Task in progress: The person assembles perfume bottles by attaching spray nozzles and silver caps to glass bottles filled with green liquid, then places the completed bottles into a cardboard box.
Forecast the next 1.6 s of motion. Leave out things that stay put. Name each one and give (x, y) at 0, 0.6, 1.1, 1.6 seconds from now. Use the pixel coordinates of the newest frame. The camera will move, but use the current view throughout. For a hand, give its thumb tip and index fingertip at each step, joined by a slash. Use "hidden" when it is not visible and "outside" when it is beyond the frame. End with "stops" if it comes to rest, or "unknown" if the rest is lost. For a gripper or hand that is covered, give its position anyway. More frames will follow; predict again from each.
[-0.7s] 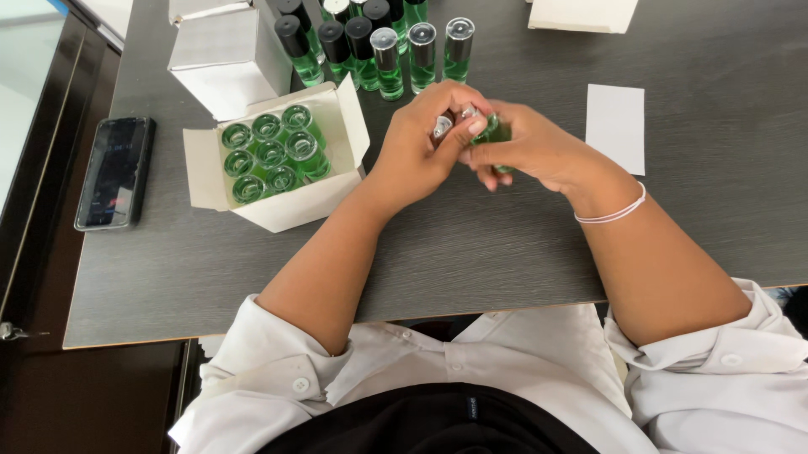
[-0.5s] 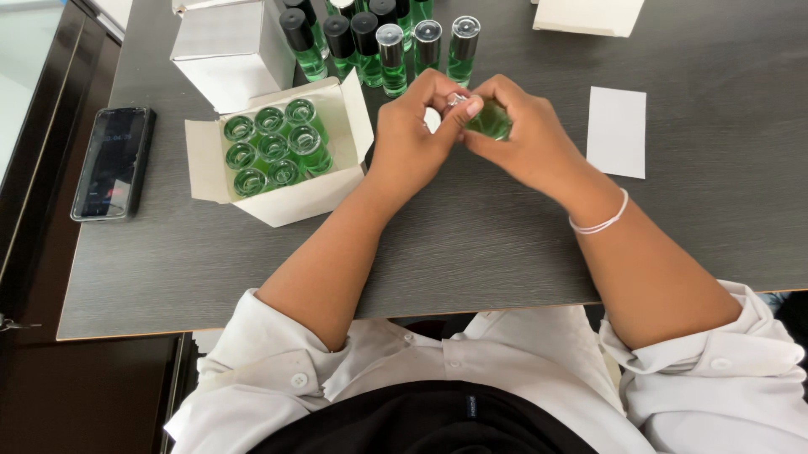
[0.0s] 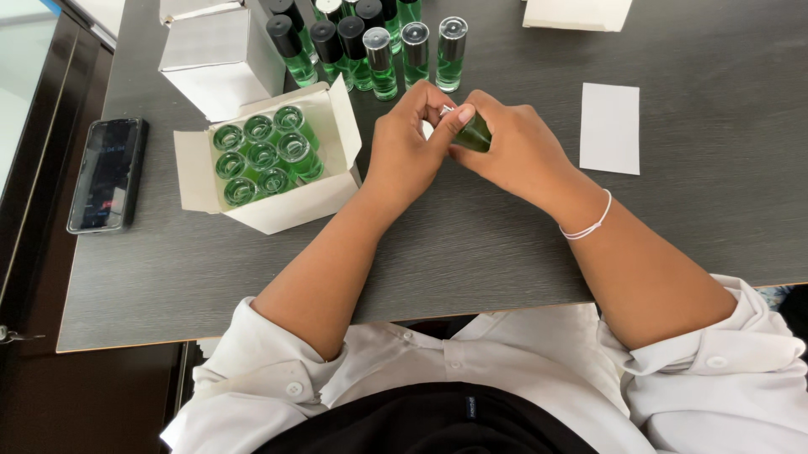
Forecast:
glass bottle of green perfume: (471, 130) (495, 147) (491, 148) (464, 137)
silver spray nozzle: (447, 112) (473, 132) (471, 128) (441, 110)
silver cap: (427, 130) (445, 147) (426, 143) (416, 125)
left hand: (465, 111)/(452, 119) (493, 139)/(479, 132) (482, 144)/(489, 123) (464, 110)/(445, 118)
right hand: (451, 149)/(471, 131) (463, 189)/(487, 193) (463, 187)/(493, 191) (436, 151)/(454, 136)

